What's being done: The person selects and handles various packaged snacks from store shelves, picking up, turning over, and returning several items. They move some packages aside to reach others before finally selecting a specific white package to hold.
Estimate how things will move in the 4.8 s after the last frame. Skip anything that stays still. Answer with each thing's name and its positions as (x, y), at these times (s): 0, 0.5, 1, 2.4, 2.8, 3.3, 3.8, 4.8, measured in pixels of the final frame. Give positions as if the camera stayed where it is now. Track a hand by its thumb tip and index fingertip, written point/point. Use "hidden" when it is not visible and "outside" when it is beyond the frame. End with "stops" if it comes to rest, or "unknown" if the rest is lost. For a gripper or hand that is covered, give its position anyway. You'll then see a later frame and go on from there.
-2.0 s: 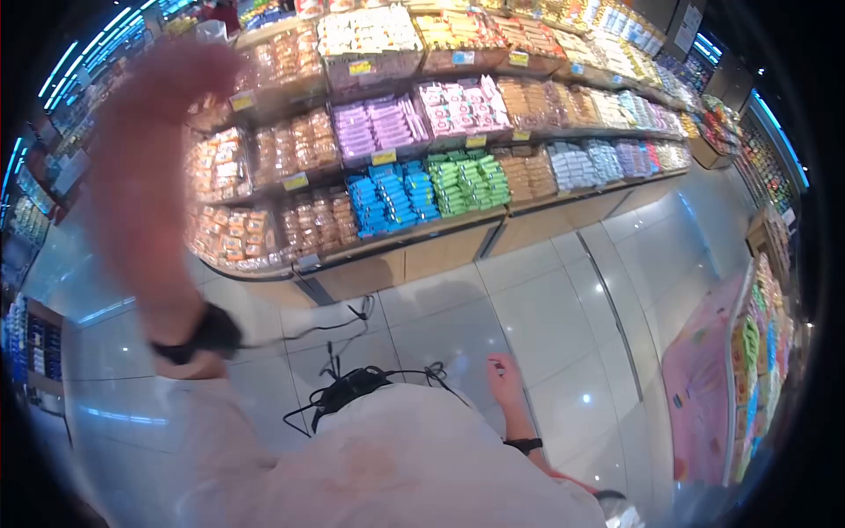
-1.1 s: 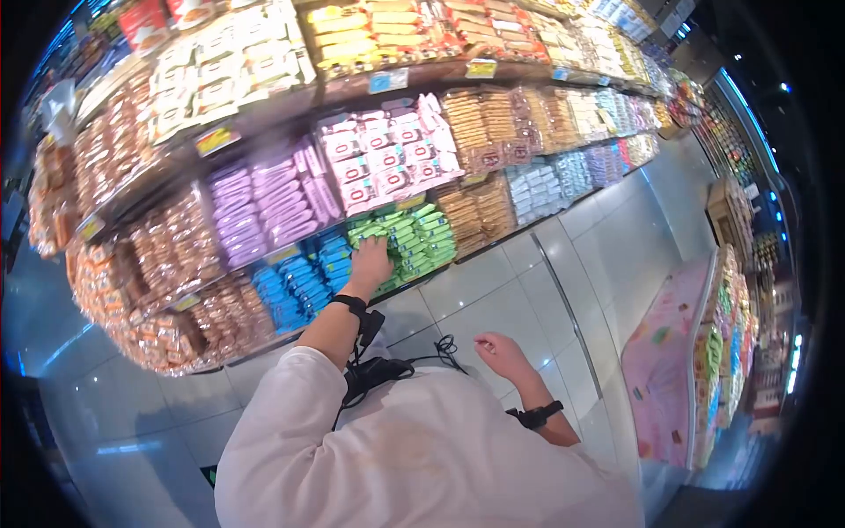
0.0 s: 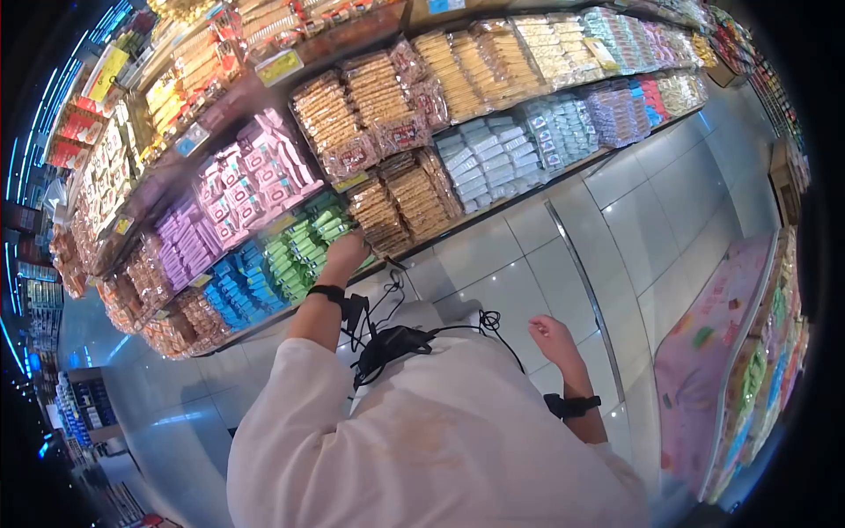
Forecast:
left hand: (367, 250)/(359, 235) (390, 251)/(385, 249) (395, 234)/(393, 229) (455, 226)/(445, 227) (516, 207)/(506, 209) (535, 173)/(529, 170) (522, 153)/(518, 152) (505, 140)/(497, 134)
right hand: (530, 330)/(530, 322) (540, 332)/(541, 329) (533, 299)/(534, 294) (597, 270)/(595, 266) (649, 282)/(647, 280) (649, 295)/(647, 295) (656, 253)/(653, 253) (662, 231)/(660, 233)

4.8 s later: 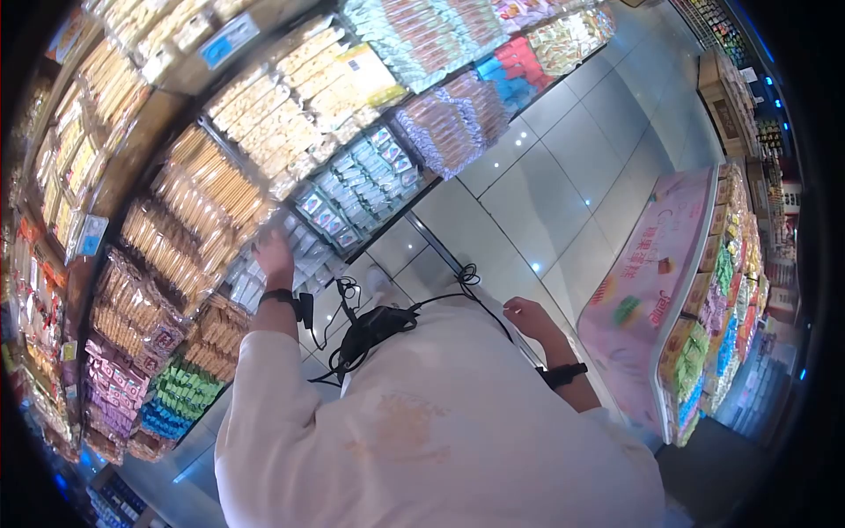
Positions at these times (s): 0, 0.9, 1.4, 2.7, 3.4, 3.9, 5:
left hand: (282, 238)/(275, 230) (474, 188)/(455, 158) (433, 129)/(402, 150) (410, 127)/(394, 141) (415, 128)/(405, 144) (430, 150)/(432, 164) (449, 169)/(438, 171)
right hand: (505, 312)/(506, 307) (597, 281)/(594, 283) (615, 277)/(611, 279) (493, 76)/(490, 79) (490, 87)/(483, 88) (499, 107)/(491, 112) (507, 119)/(498, 119)

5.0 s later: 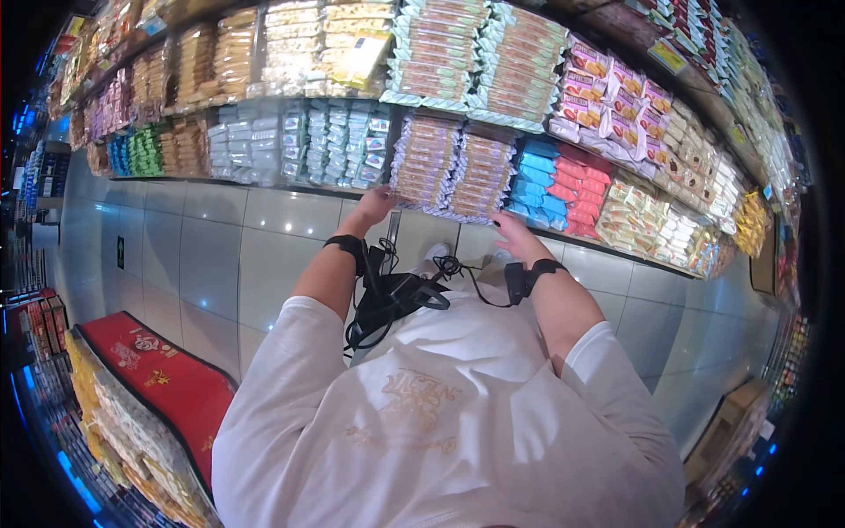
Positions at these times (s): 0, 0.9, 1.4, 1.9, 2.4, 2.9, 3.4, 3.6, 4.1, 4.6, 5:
left hand: (397, 198)/(393, 192) (398, 199)/(391, 195) (406, 202)/(393, 196) (408, 198)/(397, 191) (527, 85)/(527, 47) (552, 91)/(548, 46) (576, 38)/(563, 15) (579, 41)/(557, 18) (579, 36)/(558, 13) (574, 32)/(554, 11) (576, 32)/(552, 17)
right hand: (489, 213)/(493, 209) (482, 215)/(490, 209) (486, 209)/(497, 206) (506, 211)/(512, 212) (593, 260)/(584, 259) (594, 284)/(586, 284) (584, 291)/(576, 292) (582, 294)/(572, 295) (586, 275)/(580, 276) (586, 280)/(578, 282) (622, 222)/(614, 218)

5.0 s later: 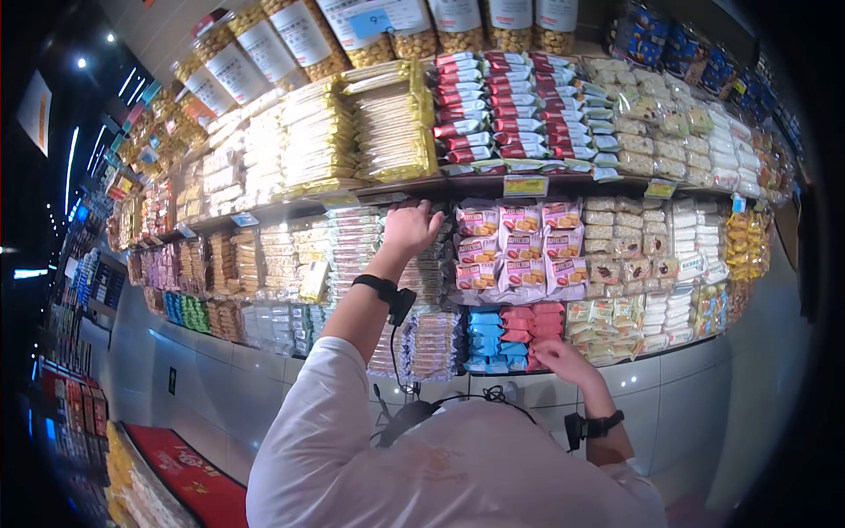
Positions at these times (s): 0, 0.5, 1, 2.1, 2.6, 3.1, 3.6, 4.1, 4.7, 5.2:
mint-green edged snack packet: hidden hidden hidden hidden hidden hidden (546, 247) (554, 270) (481, 211) (412, 202)
left hand: (439, 214)/(425, 207) (432, 223)/(424, 205) (430, 225)/(423, 205) (437, 232)/(425, 209) (436, 230)/(422, 207) (443, 233)/(430, 208) (431, 220)/(421, 198) (438, 220)/(425, 198) (446, 220)/(427, 200) (440, 227)/(420, 212)
right hand: (536, 358)/(534, 355) (386, 222)/(383, 210) (379, 235)/(391, 216) (387, 217)/(389, 206) (381, 221)/(384, 213) (379, 216)/(381, 210) (557, 269)/(563, 257) (567, 291)/(572, 280) (499, 229)/(504, 211) (440, 208)/(437, 195)

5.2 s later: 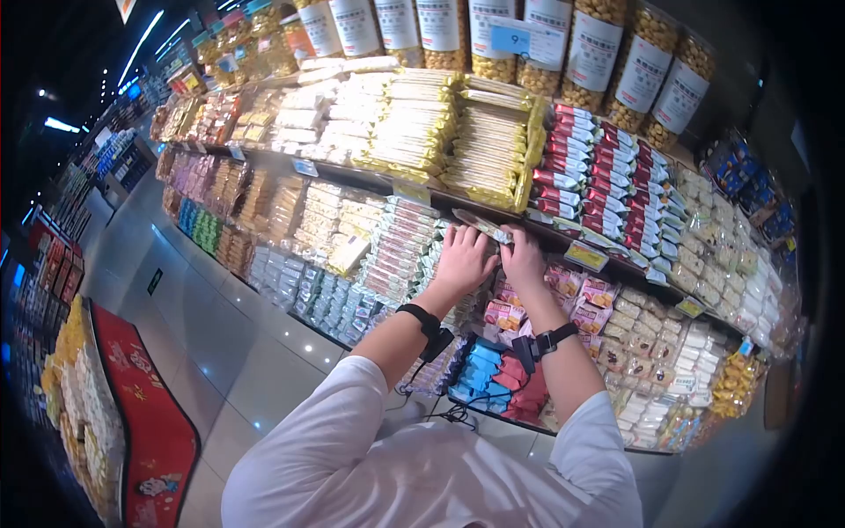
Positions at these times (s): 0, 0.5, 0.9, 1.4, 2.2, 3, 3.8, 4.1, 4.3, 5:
yellow wafer package: (349, 255) (349, 255) (349, 255) (353, 250) (325, 260) (328, 485) (247, 440) (238, 424) (238, 426) (304, 406)
mint-green edged snack packet: (482, 226) (469, 220) (469, 219) (454, 225) hidden hidden hidden hidden hidden hidden
left hand: (495, 258)/(483, 237) (467, 268)/(461, 234) (455, 261)/(441, 229) (356, 272)/(341, 249) (286, 274)/(309, 273) (301, 484)/(310, 480) (220, 438)/(228, 439) (211, 434)/(220, 433) (212, 435)/(221, 434) (261, 420)/(267, 421)
right hand: (503, 242)/(506, 229) (491, 227)/(495, 225) (491, 227)/(493, 223) (497, 307)/(505, 291) (425, 424)/(434, 409) (337, 497)/(342, 493) (224, 448)/(236, 439) (217, 430)/(229, 423) (220, 431)/(230, 424) (271, 417)/(286, 404)

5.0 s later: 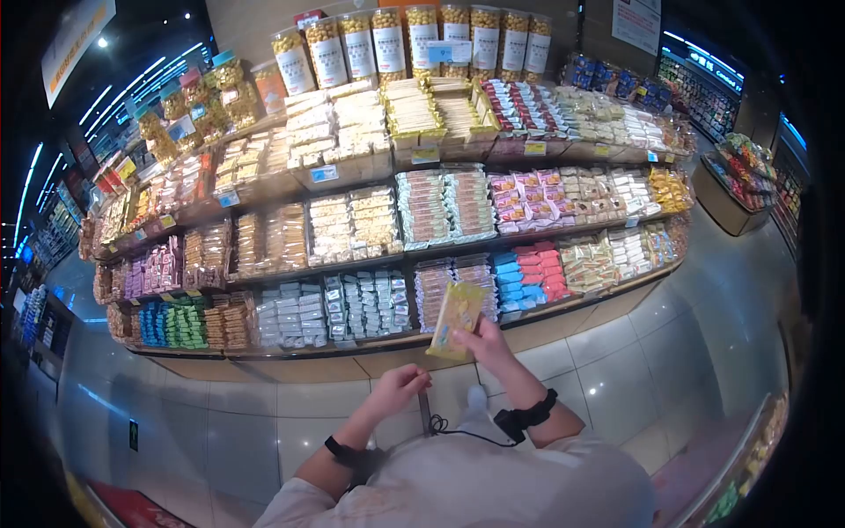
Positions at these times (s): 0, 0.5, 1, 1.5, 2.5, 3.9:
yellow wafer package: (457, 321) (500, 100) (455, 124) (462, 123) (444, 95) (440, 91)
left hand: (425, 377)/(428, 380) (471, 300)/(472, 303) (458, 282)/(461, 286) (442, 270)/(444, 275) (441, 271)/(442, 274) (432, 279)/(433, 282)
right hand: (452, 331)/(452, 315) (504, 110)/(501, 102) (467, 123)/(459, 124) (466, 131)/(468, 128) (455, 102)/(450, 90) (455, 96)/(447, 88)

